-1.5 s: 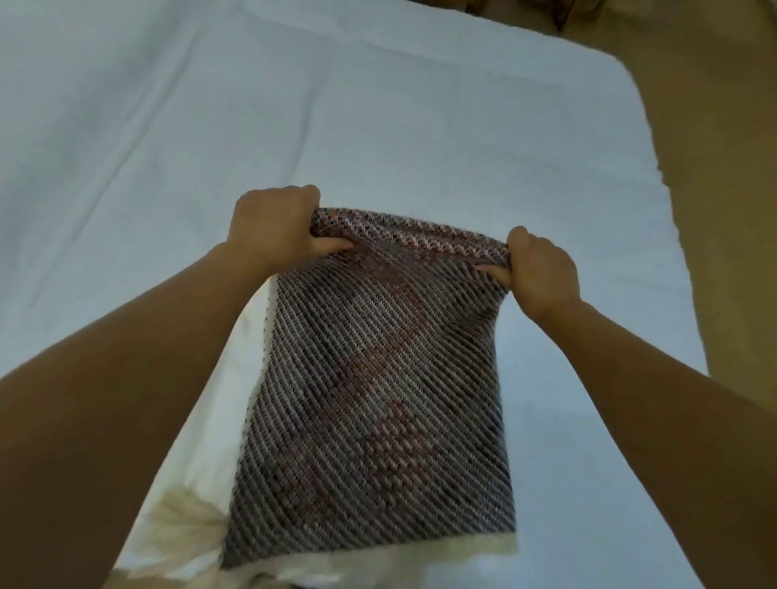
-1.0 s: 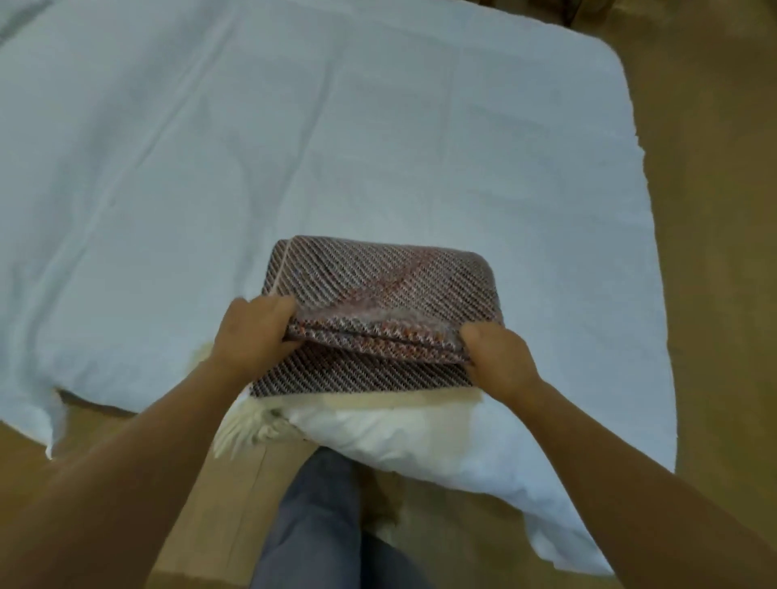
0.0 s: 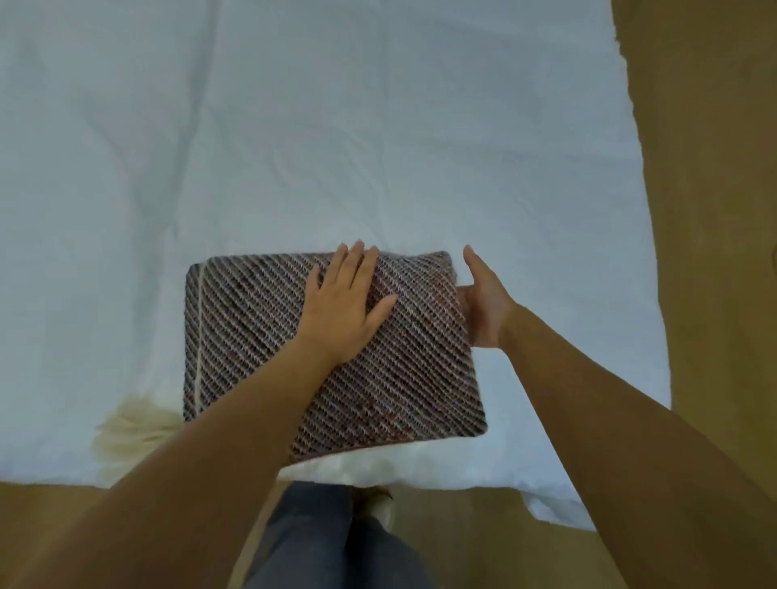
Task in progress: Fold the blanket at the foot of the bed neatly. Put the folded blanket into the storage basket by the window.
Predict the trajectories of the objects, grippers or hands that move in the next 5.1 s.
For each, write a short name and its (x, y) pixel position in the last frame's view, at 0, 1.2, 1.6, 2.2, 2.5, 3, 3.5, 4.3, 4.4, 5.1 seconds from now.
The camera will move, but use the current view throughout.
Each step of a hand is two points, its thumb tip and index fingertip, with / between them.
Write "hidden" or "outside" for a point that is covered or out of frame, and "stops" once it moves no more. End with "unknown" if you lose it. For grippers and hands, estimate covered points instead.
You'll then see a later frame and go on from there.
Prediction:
knitted blanket with tassels, gray-brown reverse side out: (334, 352) (339, 342) (339, 342) (339, 342) (339, 342) (339, 342) (376, 387) outside outside outside
left hand: (392, 292)/(372, 244) (394, 327)/(346, 251) (322, 290)/(295, 249) (273, 302)/(228, 269) (288, 397)/(256, 362) (261, 328)/(217, 317) (314, 368)/(283, 341) outside outside unknown
right hand: (458, 247)/(412, 295) (409, 291)/(418, 251) (340, 299)/(347, 253) (348, 288)/(374, 256) (331, 382)/(335, 345) (399, 312)/(469, 280) (455, 365)/(503, 337) outside outside unknown

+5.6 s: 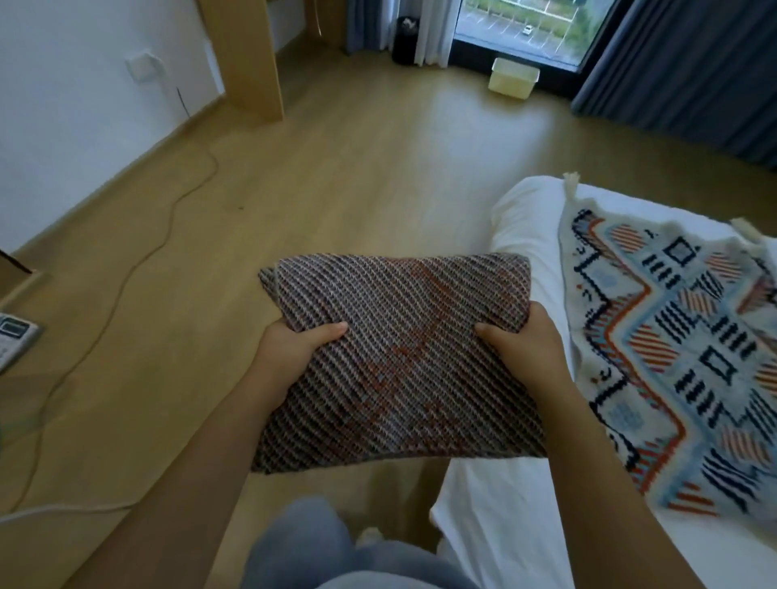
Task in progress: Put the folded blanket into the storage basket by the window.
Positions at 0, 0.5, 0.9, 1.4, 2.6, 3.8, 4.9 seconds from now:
knitted blanket with tassels, gray-brown reverse side out: (407, 359) (403, 184) (454, 122) (477, 60) outside (558, 4) (512, 80)
left hand: (347, 321)/(331, 309) (371, 145)/(361, 145) (429, 93)/(420, 99) (458, 39)/(449, 41) outside (542, 7)/(535, 14) (497, 77)/(492, 75)
right hand: (477, 321)/(505, 302) (462, 175)/(486, 176) (500, 116)/(519, 121) (513, 57)/(527, 64) outside (573, 4)/(578, 1) (529, 84)/(531, 84)

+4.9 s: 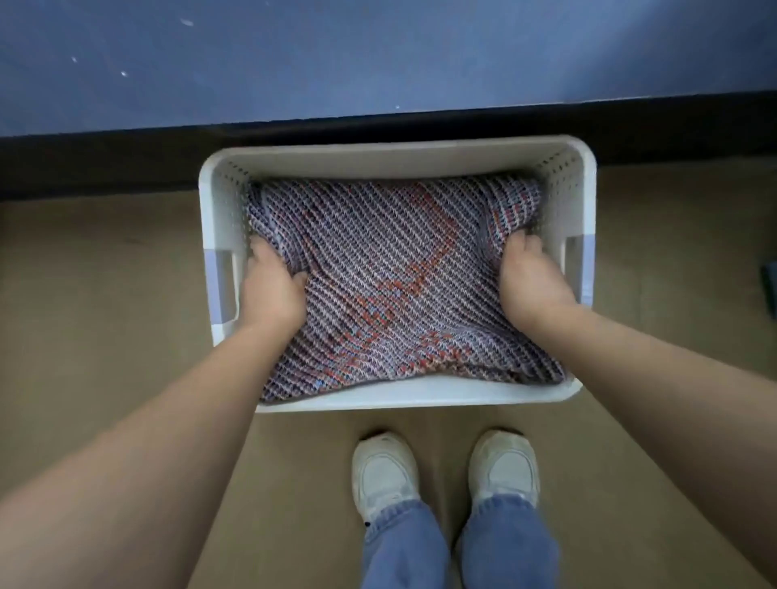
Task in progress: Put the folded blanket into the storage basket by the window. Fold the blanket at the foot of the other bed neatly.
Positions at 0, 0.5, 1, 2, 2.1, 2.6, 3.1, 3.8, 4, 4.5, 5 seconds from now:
left hand: (298, 268)/(261, 242) (402, 402)/(344, 296) unknown
right hand: (520, 272)/(526, 225) (629, 462)/(619, 361) unknown

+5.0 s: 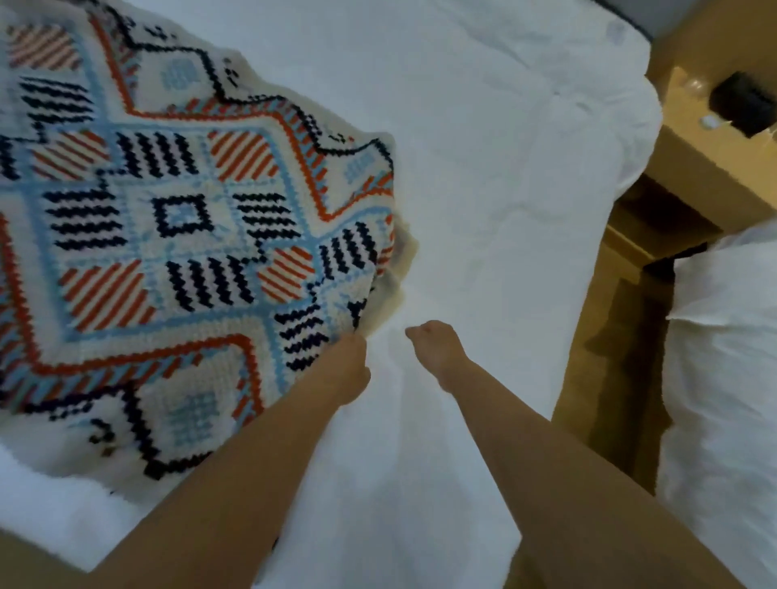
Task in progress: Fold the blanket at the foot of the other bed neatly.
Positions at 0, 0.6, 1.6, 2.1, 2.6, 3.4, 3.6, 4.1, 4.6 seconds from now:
orange, blue and black geometric blanket with tassels: (182, 225) (200, 258) (230, 258) (224, 262) (229, 270) (252, 251) (252, 240) (255, 224) (255, 238)
left hand: (365, 360)/(358, 341) (325, 334)/(328, 323) (465, 337)/(451, 325) (448, 386)/(445, 368) (456, 354)/(449, 336) (393, 469)/(372, 437) (320, 540)/(266, 522) (291, 530)/(294, 538) outside
right hand: (410, 331)/(417, 345) (399, 230)/(385, 247) (517, 196)/(517, 195) (500, 233)/(497, 243) (521, 232)/(519, 232) (397, 426)/(386, 414) (345, 471)/(343, 432) (316, 466)/(292, 481) outside/(330, 588)

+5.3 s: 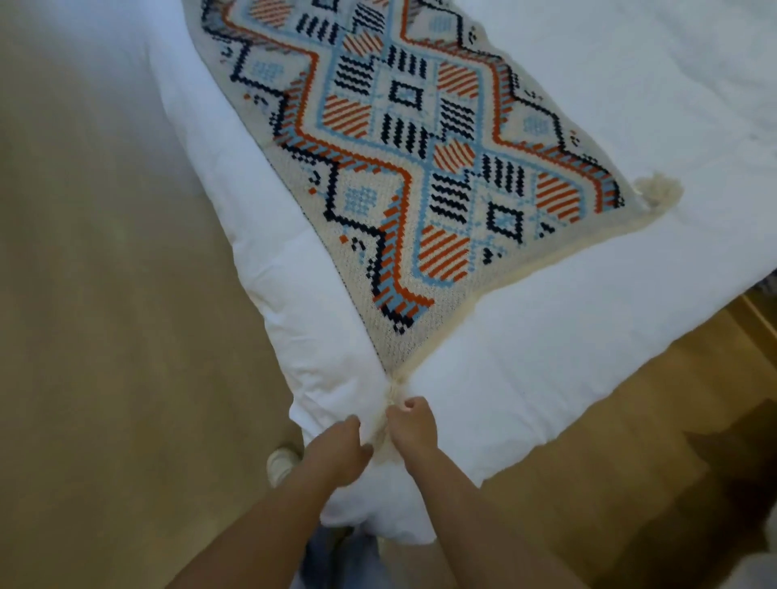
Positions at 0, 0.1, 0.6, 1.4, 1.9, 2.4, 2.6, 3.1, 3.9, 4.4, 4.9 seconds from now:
orange, blue and black geometric blanket with tassels: (419, 134) (417, 128) (417, 128) (417, 128) (384, 95) (332, 45) (312, 21) outside (397, 65) (413, 119) (409, 168)
left hand: (370, 437)/(355, 423) (365, 407)/(353, 387) (233, 212)/(236, 201) outside outside (163, 2)/(175, 10) (157, 2)/(163, 6) outside outside outside outside
right hand: (391, 407)/(397, 404) (387, 384)/(392, 377) (280, 225)/(282, 231) (198, 17)/(203, 24) outside/(196, 9) (184, 17)/(191, 22) (173, 18)/(177, 25) outside outside outside outside

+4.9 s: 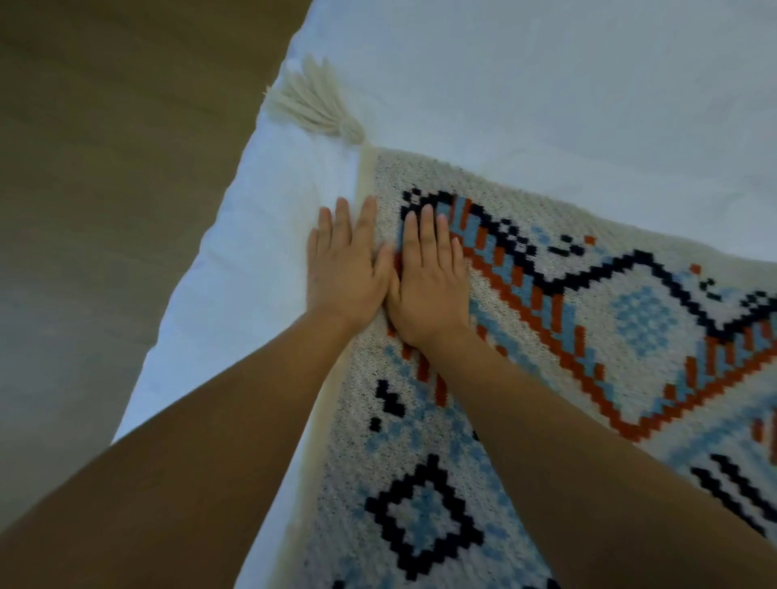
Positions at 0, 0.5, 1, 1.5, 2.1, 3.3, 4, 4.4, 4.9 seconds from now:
orange, blue and black geometric blanket with tassels: (583, 449) (583, 449) (583, 449) (583, 449) (665, 437) (564, 472) (545, 485) (535, 495) (539, 478)
left hand: (385, 239)/(364, 192) (390, 427)/(377, 367) outside/(634, 553) outside outside outside outside outside outside
right hand: (389, 255)/(416, 208) (400, 462)/(424, 405) outside outside outside outside outside outside outside

